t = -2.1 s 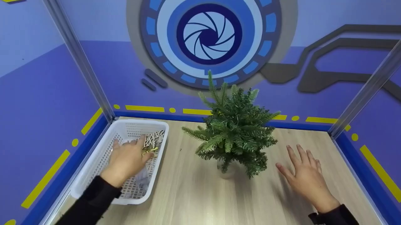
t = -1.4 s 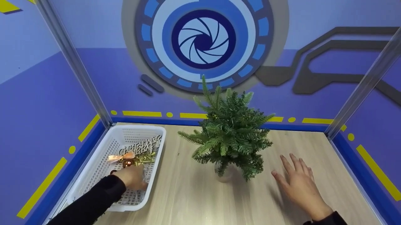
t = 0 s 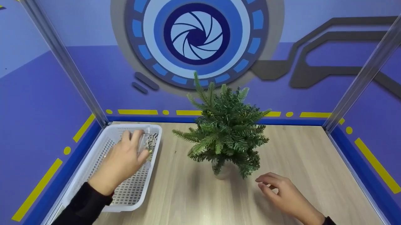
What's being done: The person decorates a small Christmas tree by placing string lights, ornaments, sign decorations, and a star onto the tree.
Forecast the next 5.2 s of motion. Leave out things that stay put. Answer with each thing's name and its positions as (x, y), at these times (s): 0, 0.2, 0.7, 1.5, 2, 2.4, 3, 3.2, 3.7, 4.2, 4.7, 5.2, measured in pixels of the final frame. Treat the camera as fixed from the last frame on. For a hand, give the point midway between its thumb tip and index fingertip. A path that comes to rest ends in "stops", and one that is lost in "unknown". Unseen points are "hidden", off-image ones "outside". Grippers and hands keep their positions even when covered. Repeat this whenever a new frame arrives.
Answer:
clear string lights with battery box: (145, 139) (156, 145) (174, 171) (217, 189) (222, 192) (233, 193) (239, 195) (239, 196) (245, 195) (248, 193) (245, 191) (231, 192)
left hand: (149, 143) (158, 144) (180, 170) (222, 191) (215, 194) (210, 195) (213, 191) (225, 192) (244, 192) (247, 196) (244, 188) (235, 189)
right hand: (258, 186) (251, 192) (244, 197) (222, 186) (233, 187) (252, 184) (263, 180) (254, 185) (257, 187) (258, 188) (257, 185) (240, 188)

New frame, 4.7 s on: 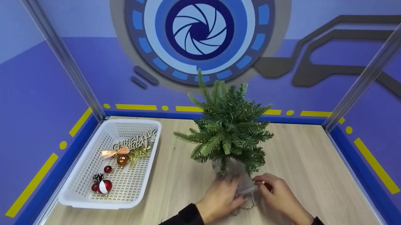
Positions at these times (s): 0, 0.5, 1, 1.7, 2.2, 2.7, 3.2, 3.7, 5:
clear string lights with battery box: (245, 190) (232, 191) (221, 192) (219, 194) (227, 198) (229, 201) (229, 197) (229, 199) (222, 200)
left hand: (244, 187) (236, 187) (220, 190) (207, 195) (230, 194) (218, 188) (205, 185) (191, 183) (209, 193)
right hand: (258, 184) (240, 186) (229, 195) (235, 197) (231, 194) (237, 192) (244, 187) (266, 182) (224, 199)

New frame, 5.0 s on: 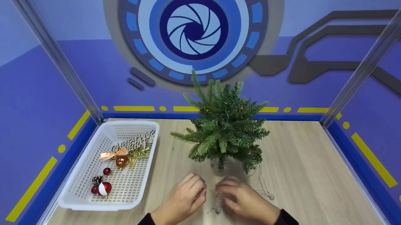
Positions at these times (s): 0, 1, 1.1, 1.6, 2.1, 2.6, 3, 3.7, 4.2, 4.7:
clear string lights with battery box: (221, 199) (232, 198) (232, 197) (228, 197) (230, 194) (237, 186) (236, 183) (236, 164) (229, 153) (224, 154)
left hand: (207, 192) (201, 182) (201, 183) (216, 191) (208, 191) (197, 184) (192, 185) (178, 163) (171, 141) (171, 134)
right hand: (223, 197) (236, 190) (234, 189) (230, 191) (242, 192) (261, 184) (271, 189) (282, 175) (276, 169) (270, 172)

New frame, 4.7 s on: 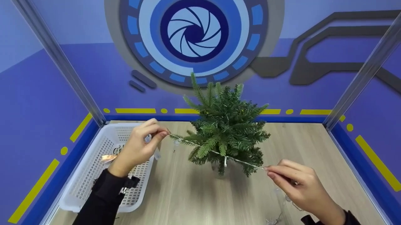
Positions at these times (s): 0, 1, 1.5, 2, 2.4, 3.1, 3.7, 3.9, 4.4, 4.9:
clear string lights with battery box: (224, 157) (219, 165) (223, 157) (235, 156) (244, 154) (245, 153) (242, 149) (241, 150) (244, 157) (248, 161)
left hand: (171, 136) (170, 137) (172, 129) (181, 134) (187, 139) (191, 147) (193, 152) (193, 157) (197, 165) (189, 168)
right hand: (271, 175) (267, 182) (266, 177) (273, 170) (279, 162) (278, 157) (278, 146) (275, 142) (266, 148) (268, 156)

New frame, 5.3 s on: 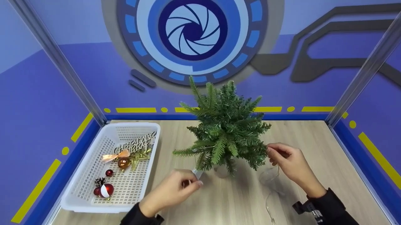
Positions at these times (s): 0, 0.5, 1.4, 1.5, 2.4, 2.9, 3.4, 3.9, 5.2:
clear string lights with battery box: (251, 160) (254, 165) (266, 171) (266, 171) (269, 170) (274, 182) (280, 180) (289, 181) (285, 162)
left hand: (202, 189) (231, 208) (272, 185) (274, 183) (278, 175) (272, 173) (261, 172) (262, 173) (299, 209)
right hand: (269, 151) (272, 157) (275, 163) (275, 162) (280, 167) (293, 187) (319, 194) (336, 204) (306, 164)

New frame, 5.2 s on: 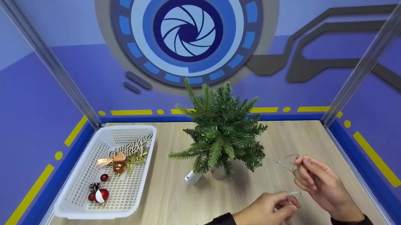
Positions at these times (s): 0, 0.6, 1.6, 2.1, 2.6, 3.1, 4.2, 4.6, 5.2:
clear string lights with battery box: (282, 164) (294, 168) (293, 162) (290, 170) (280, 170) (278, 172) (275, 143) (268, 117) hidden
left hand: (297, 210) (265, 216) (229, 220) (217, 217) (214, 209) (210, 189) (189, 132) (180, 89) unknown
right hand: (303, 165) (316, 162) (320, 162) (313, 160) (302, 168) (318, 176) (321, 142) (315, 117) unknown

